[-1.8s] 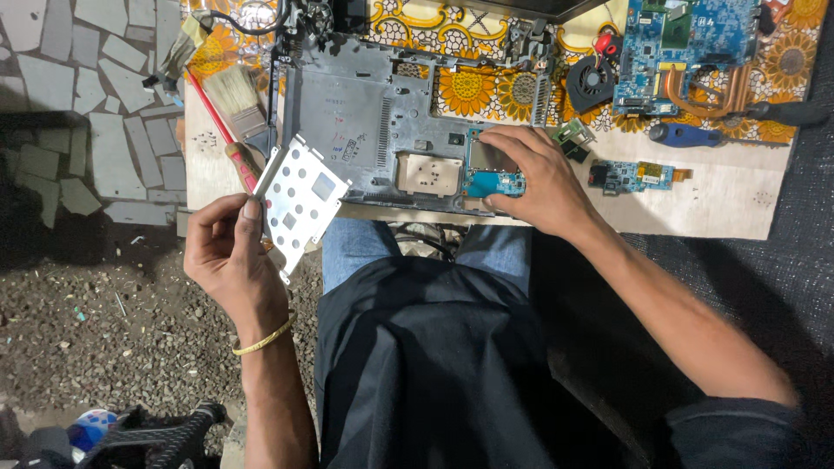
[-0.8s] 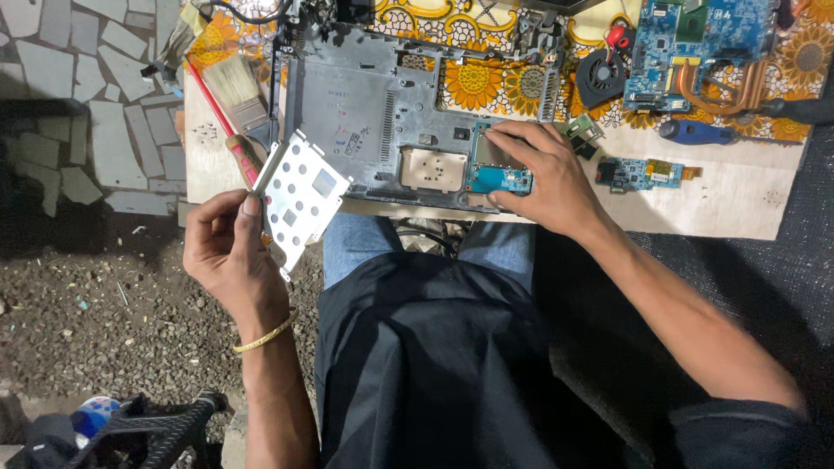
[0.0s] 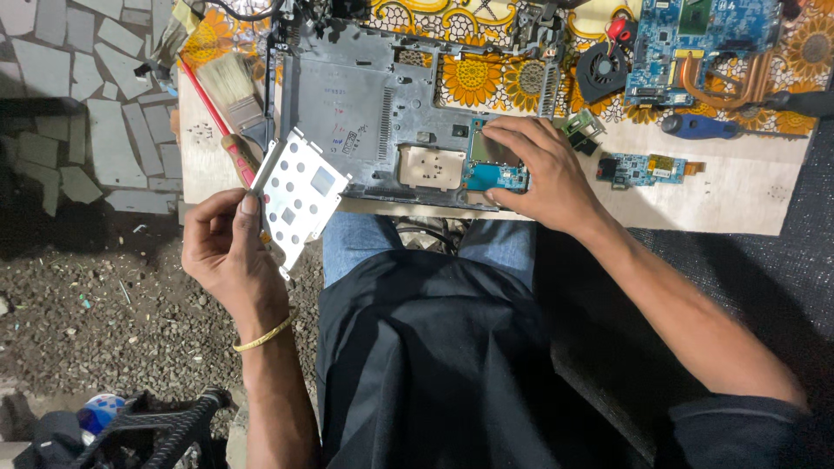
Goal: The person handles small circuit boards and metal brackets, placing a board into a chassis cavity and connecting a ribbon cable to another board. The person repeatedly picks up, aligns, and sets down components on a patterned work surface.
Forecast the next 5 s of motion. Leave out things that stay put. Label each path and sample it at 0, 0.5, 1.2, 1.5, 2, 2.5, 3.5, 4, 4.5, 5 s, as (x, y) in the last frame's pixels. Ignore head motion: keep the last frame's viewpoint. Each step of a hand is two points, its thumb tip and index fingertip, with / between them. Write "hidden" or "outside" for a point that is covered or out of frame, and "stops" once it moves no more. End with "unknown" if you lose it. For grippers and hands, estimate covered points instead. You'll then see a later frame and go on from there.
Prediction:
perforated silver metal bracket: (298, 194) (302, 191) (297, 193) (296, 193) (301, 190) (315, 207) (423, 283) stops
blue circuit board with silver card slot: (495, 158) (496, 157) (496, 156) (495, 156) (492, 155) (494, 155) (353, 81) (330, 62) (328, 89) (331, 95)
left hand: (249, 195)/(237, 194) (251, 193)/(239, 194) (247, 194)/(234, 194) (246, 195)/(233, 193) (251, 193)/(238, 194) (266, 202)/(255, 200) (394, 264)/(398, 264) stops
right hand: (491, 191)/(481, 132) (490, 190)/(481, 132) (491, 191)/(483, 129) (491, 192)/(485, 119) (489, 190)/(479, 121) (487, 193)/(482, 120) (353, 127)/(332, 57) (335, 108)/(308, 42) (329, 135)/(304, 69) (332, 140)/(311, 65)

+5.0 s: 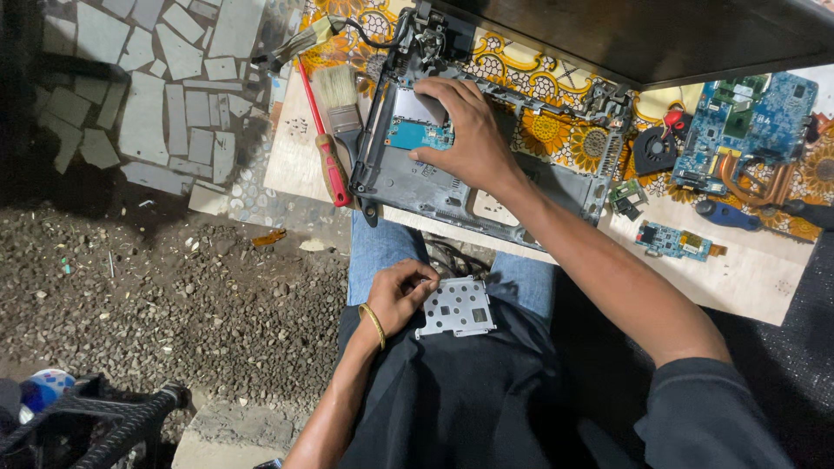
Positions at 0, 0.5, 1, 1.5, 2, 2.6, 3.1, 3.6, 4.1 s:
perforated silver metal bracket: (457, 306) (457, 304) (458, 303) (458, 303) (458, 303) (540, 320) (600, 298) (713, 315) (728, 276)
blue circuit board with silver card slot: (421, 119) (451, 117) (501, 113) (457, 126) (454, 140) (454, 140) (461, 136) (430, 141) (433, 143)
left hand: (434, 282)/(437, 282) (434, 282)/(435, 281) (435, 281)/(438, 279) (436, 280)/(439, 273) (435, 281)/(438, 274) (498, 223)/(490, 203) (468, 171)/(433, 94) (450, 166)/(430, 117) (451, 168)/(433, 119)
right hand: (412, 158)/(416, 90) (438, 156)/(449, 85) (484, 151)/(506, 84) (450, 166)/(463, 96) (448, 174)/(474, 101) (548, 303)/(547, 294) (611, 289)/(619, 282) (727, 325)/(742, 318) (741, 302)/(758, 300)

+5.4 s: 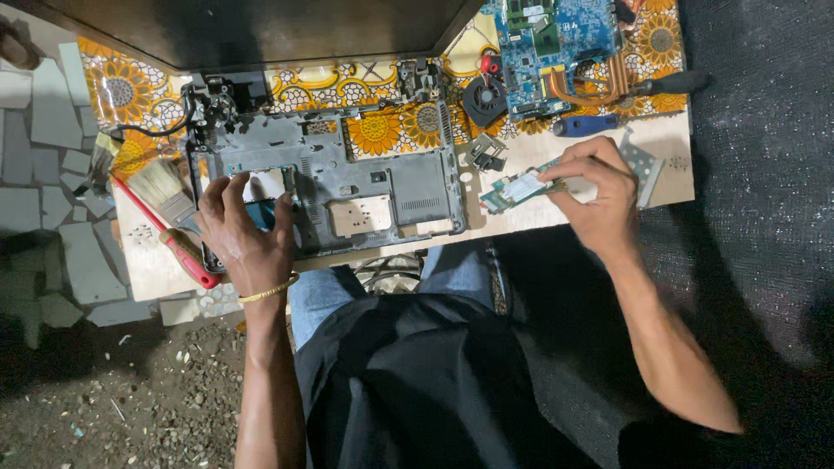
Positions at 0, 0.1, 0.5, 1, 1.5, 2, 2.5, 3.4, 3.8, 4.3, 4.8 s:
long blue circuit board with orange ribbon: (521, 189) (503, 198) (451, 246) (421, 245) (399, 258) (398, 296) (388, 286) (381, 269) (374, 274) (356, 275) (366, 255)
small yellow module with white label: hidden hidden (471, 212) (462, 205) (499, 194) (476, 202) (447, 221) (456, 248) (454, 252) (428, 246) (433, 246)
left hand: (286, 200)/(248, 177) (286, 196)/(249, 175) (424, 222)/(418, 198) (398, 250)/(366, 210) (380, 275)/(342, 246) (370, 277)/(348, 253) (355, 256)/(342, 236) (350, 263)/(326, 227) (344, 267)/(317, 230) (331, 276)/(297, 240) (335, 268)/(303, 229)
right hand: (543, 179)/(542, 176) (526, 189)/(526, 183) (457, 235)/(462, 210) (466, 214)/(448, 199) (504, 201)/(497, 196) (486, 206)/(475, 199) (458, 225)/(446, 211) (450, 252)/(454, 240) (446, 270)/(454, 242) (432, 245)/(425, 222) (432, 233)/(420, 219)

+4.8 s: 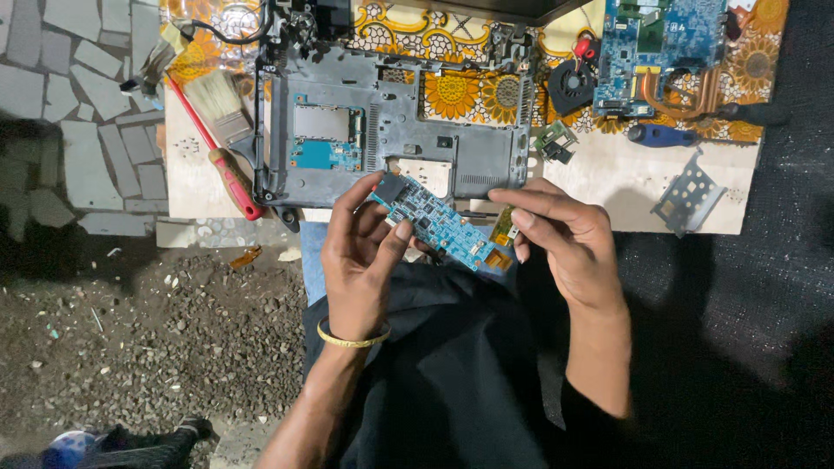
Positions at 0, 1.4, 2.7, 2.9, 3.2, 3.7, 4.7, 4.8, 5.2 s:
long blue circuit board with orange ribbon: (434, 221) (479, 224) (480, 254) (493, 248) (497, 243) (484, 213) (486, 206) stops
small yellow module with white label: (506, 227) (556, 230) (526, 273) (528, 263) (519, 247) (511, 245) (509, 251) (509, 251) (504, 240)
left hand: (402, 228)/(374, 180) (445, 231)/(423, 156) (476, 232)/(479, 194) (481, 263)/(490, 188) (496, 287)/(496, 173) (471, 264)/(456, 169) (476, 260)/(457, 164) (476, 260)/(455, 164) (481, 254)/(456, 154)
right hand: (514, 213)/(501, 196) (572, 215)/(570, 202) (542, 260)/(543, 249) (541, 251)/(541, 242) (534, 236)/(536, 227) (524, 238)/(534, 227) (504, 228)/(502, 221) (503, 230)/(499, 223) (498, 217)/(499, 207)

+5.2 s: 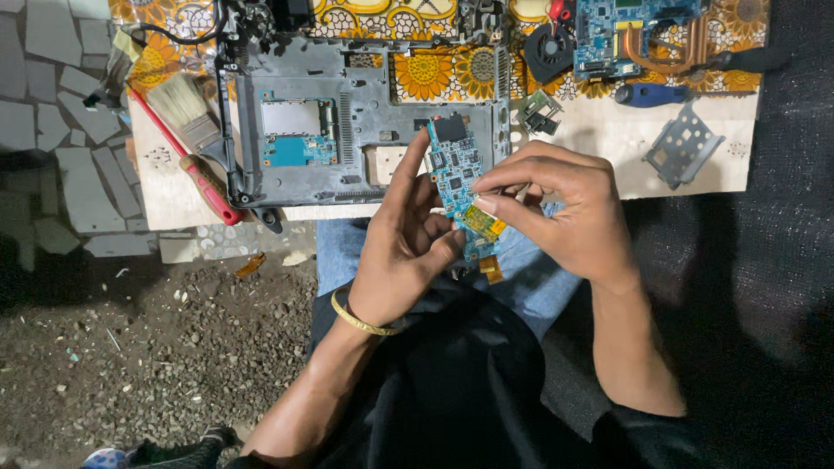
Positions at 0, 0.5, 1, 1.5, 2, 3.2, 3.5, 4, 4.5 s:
small yellow module with white label: (485, 220) (486, 203) (496, 207) (481, 223) (469, 226) (471, 220) (474, 223) (477, 218) (481, 216)
left hand: (466, 238)/(428, 135) (459, 227)/(418, 136) (454, 226)/(414, 134) (453, 230)/(413, 137) (448, 234)/(411, 142) (450, 236)/(414, 145) (451, 237)/(414, 145) (456, 234)/(417, 134) (454, 233)/(418, 142)
right hand: (476, 197)/(476, 185) (484, 219)/(500, 194) (505, 216)/(502, 175) (477, 206)/(470, 190) (467, 209)/(470, 190) (470, 201)/(468, 187) (472, 199)/(469, 190) (480, 211)/(477, 187) (491, 218)/(492, 184)

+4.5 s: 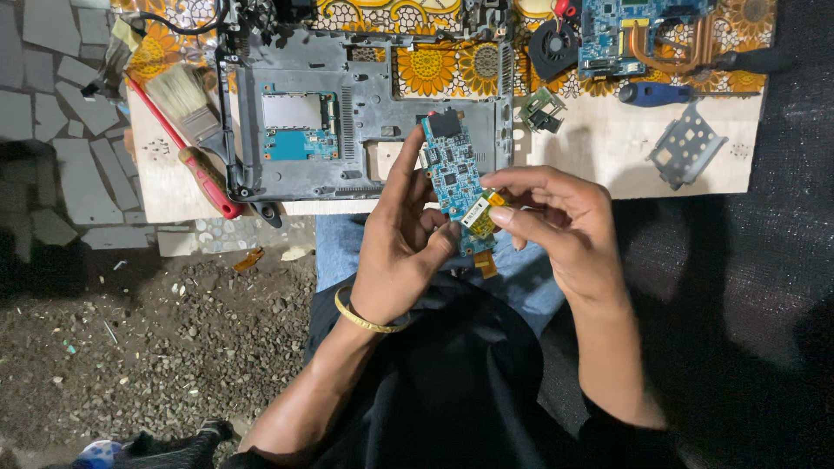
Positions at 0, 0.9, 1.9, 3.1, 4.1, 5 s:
small yellow module with white label: (483, 214) (496, 203) (481, 230) (491, 206) (478, 212) (472, 202)
right hand: (494, 216)/(495, 181) (506, 192)/(514, 169) (483, 217)/(493, 198) (504, 210)/(507, 184) (494, 206)/(500, 193) (489, 204)/(495, 185)

